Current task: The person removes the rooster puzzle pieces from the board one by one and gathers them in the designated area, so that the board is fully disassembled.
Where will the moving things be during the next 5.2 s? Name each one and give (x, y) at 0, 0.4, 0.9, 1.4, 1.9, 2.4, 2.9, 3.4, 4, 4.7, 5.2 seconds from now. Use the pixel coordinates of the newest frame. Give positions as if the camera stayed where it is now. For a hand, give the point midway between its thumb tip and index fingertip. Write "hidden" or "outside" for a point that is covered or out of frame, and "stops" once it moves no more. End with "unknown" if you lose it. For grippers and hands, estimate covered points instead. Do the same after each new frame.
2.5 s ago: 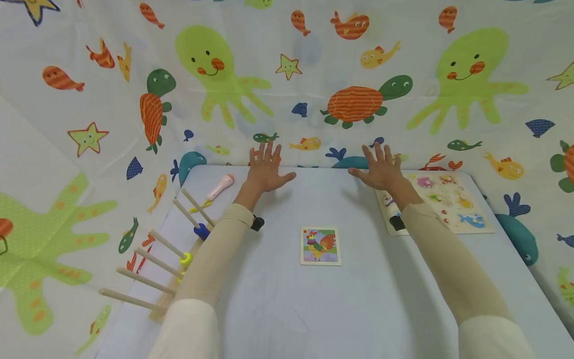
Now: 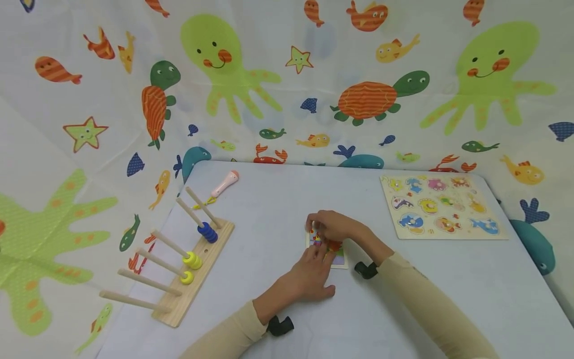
rooster head puzzle piece: (317, 238) (317, 237) (317, 235) (343, 230) (354, 235) stops
right hand: (310, 232) (308, 231) (311, 232) (337, 226) (351, 231) (351, 231) (351, 231) (331, 226) (319, 235) stops

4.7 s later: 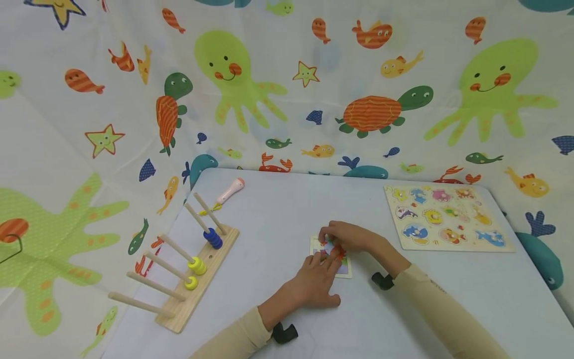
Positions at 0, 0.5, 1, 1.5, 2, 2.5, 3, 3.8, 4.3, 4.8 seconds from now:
blue sky puzzle piece: (329, 245) (328, 244) (329, 244) (351, 235) (372, 244) (371, 245) (371, 244) hidden hidden hidden
right hand: (323, 244) (324, 240) (327, 242) (350, 233) (371, 241) (371, 242) (370, 242) (356, 237) (331, 246) (332, 247)

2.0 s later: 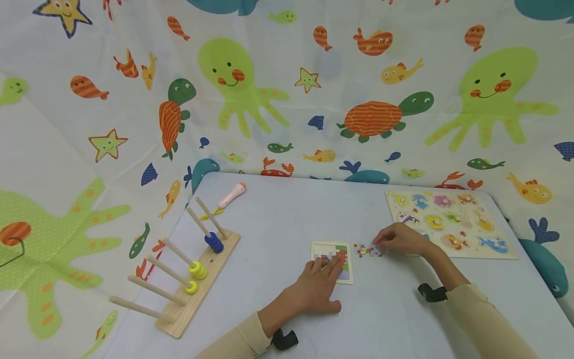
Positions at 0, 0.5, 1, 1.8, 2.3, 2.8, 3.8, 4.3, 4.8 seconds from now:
right hand: (372, 247) (372, 247) (371, 248) (357, 243) (332, 251) (333, 252) (333, 253) (335, 249) (338, 249)

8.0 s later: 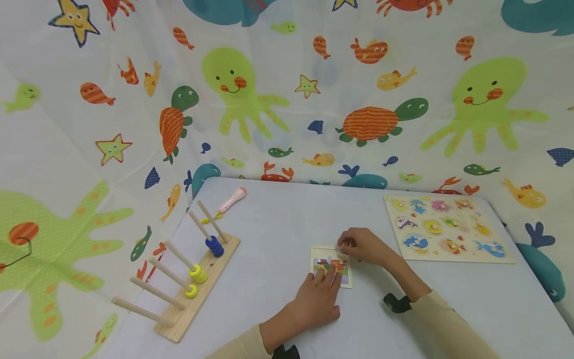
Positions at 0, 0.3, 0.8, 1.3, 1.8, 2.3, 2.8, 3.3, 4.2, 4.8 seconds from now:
purple and yellow rooster chest puzzle piece: (320, 264) (320, 264) (320, 265) (321, 265) (330, 257) (360, 262) (361, 266) (361, 266) (361, 266) hidden
right hand: (336, 250) (317, 262) (318, 263) (317, 263) (329, 250) (360, 261) (360, 264) (360, 263) (359, 262) (331, 264)

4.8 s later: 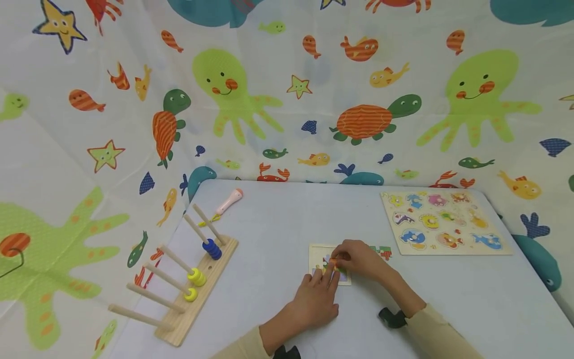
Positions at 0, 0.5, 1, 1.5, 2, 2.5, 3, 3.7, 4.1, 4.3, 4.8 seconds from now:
orange and green rooster body puzzle piece: (330, 263) (330, 262) (330, 262) (330, 262) (336, 258) (373, 266) stops
right hand: (329, 262) (329, 263) (330, 262) (328, 262) (333, 254) (373, 261) (372, 263) (372, 265) (372, 265) (369, 263) (340, 266)

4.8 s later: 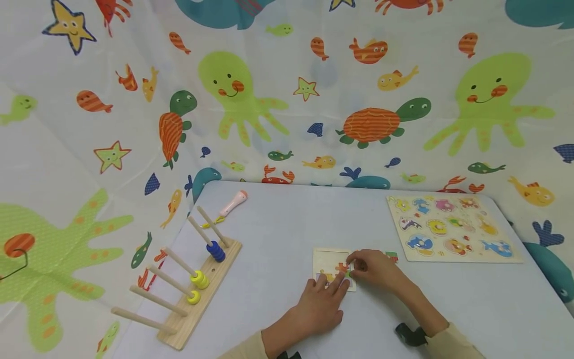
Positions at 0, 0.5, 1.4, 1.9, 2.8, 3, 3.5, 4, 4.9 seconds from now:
red rooster tail puzzle piece: (343, 268) (343, 268) (344, 268) (377, 263) (393, 271) stops
right hand: (346, 271) (345, 271) (345, 267) (374, 257) (396, 273) (396, 273) (395, 273) (378, 262) (322, 281)

